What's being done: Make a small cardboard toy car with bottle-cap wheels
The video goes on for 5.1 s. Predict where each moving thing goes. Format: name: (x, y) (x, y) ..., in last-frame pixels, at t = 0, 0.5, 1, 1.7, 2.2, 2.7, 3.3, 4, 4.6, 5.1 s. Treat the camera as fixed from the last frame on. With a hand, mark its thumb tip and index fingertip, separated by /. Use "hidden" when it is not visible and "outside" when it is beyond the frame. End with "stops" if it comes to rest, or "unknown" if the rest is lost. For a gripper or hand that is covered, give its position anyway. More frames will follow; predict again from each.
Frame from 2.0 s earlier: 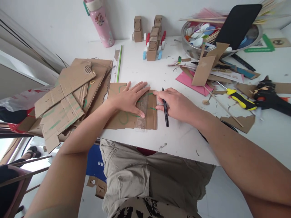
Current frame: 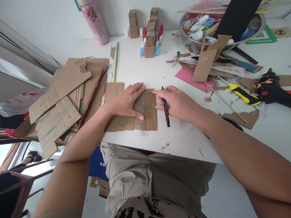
black marker pen: (166, 107) (166, 107) (166, 107) (165, 107) (165, 106) (171, 82) (163, 84) (162, 82) (163, 91) (161, 100)
right hand: (153, 106)/(156, 105) (153, 106)/(156, 105) (153, 106)/(157, 105) (154, 106)/(157, 105) (150, 104)/(159, 102) (143, 88)/(148, 88) (148, 91)/(149, 88) (146, 91)/(149, 89) (144, 104)/(148, 101) (141, 118)/(147, 114)

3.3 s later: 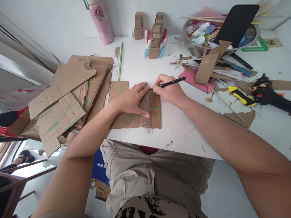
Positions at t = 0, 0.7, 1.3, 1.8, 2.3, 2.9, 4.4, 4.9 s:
cardboard sheet with green drawing: (135, 108) (135, 108) (135, 108) (135, 108) (135, 108) (135, 108) (135, 113) (135, 114)
clear plastic ruler: (145, 108) (145, 108) (145, 108) (145, 108) (145, 108) (145, 111) (199, 80) (215, 114)
black marker pen: (169, 83) (169, 81) (169, 90) (167, 99) (166, 99) (194, 96) (189, 88) (189, 88)
left hand: (150, 120)/(152, 88) (149, 119)/(152, 87) (149, 119)/(152, 88) (149, 119)/(152, 88) (149, 118)/(153, 87) (144, 101)/(145, 80) (141, 104)/(140, 87) (141, 106)/(137, 91)
right hand: (152, 91)/(154, 88) (150, 91)/(154, 88) (148, 103)/(153, 100) (146, 116)/(152, 112) (146, 117)/(152, 114) (184, 93)/(180, 93) (209, 89)/(216, 92) (204, 109)/(217, 110)

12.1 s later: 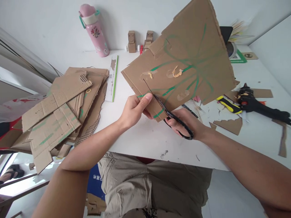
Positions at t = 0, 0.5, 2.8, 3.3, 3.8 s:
cardboard sheet with green drawing: (184, 64) (182, 68) (201, 69) (196, 70) (195, 71)
left hand: (156, 88)/(153, 107) (152, 87)/(154, 103) (160, 95)/(157, 119) (158, 93)/(155, 115) (147, 84)/(146, 103)
right hand: (168, 122)/(174, 125) (164, 123)/(162, 125) unknown

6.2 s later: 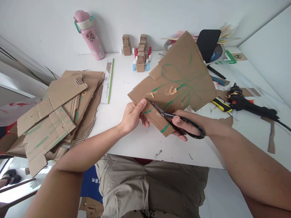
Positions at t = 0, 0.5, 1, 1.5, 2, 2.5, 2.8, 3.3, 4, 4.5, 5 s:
cardboard sheet with green drawing: (176, 84) (176, 86) (176, 85) (177, 83) (175, 80) (160, 70) (129, 45) (128, 44) (136, 59) stops
black scissors: (173, 119) (164, 117) (162, 116) (162, 116) (162, 110) (172, 106) (169, 106) (156, 93) (160, 100) stops
left hand: (151, 95)/(146, 118) (146, 91)/(143, 109) (144, 89)/(142, 106) (144, 90)/(140, 106) (145, 88)/(140, 101) (136, 80)/(127, 92) (130, 80)/(126, 84) (141, 74)/(133, 77) (145, 84)/(140, 86) (148, 84)/(142, 88) (148, 86)/(142, 91)
right hand: (176, 119)/(178, 135) (163, 117)/(168, 132) (159, 114)/(164, 129) (153, 116)/(158, 123) (147, 114)/(160, 117) (160, 113)/(179, 113) (165, 111)/(169, 114) (153, 92)/(157, 103) (158, 96)/(160, 110) (157, 98)/(157, 110) (157, 99)/(159, 109)

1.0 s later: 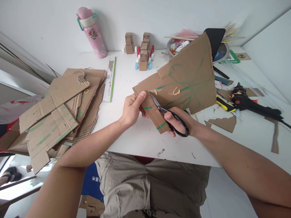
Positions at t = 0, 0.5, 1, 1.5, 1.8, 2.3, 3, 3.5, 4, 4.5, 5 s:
cardboard sheet with green drawing: (180, 83) (181, 82) (178, 78) (163, 69) (133, 43) (131, 42) (140, 57) (140, 57) (142, 56) (141, 51) (144, 51)
black scissors: (165, 114) (165, 114) (165, 108) (175, 104) (172, 105) (160, 91) (163, 99) stops
left hand: (148, 87)/(145, 104) (148, 88)/(143, 104) (149, 86)/(143, 100) (139, 78)/(129, 91) (133, 78)/(128, 83) (143, 72)/(136, 76) (148, 82)/(142, 84) (151, 82)/(144, 86) (151, 84)/(144, 89) (152, 81)/(143, 88) (157, 84)/(146, 94)
right hand: (163, 112)/(167, 128) (157, 114)/(161, 122) (150, 112)/(163, 116) (164, 111)/(182, 111) (169, 109)/(172, 112) (157, 90)/(160, 102) (162, 94)/(162, 108) (161, 96)/(159, 109) (161, 97)/(162, 107) (152, 97)/(165, 108) (155, 97)/(165, 110)

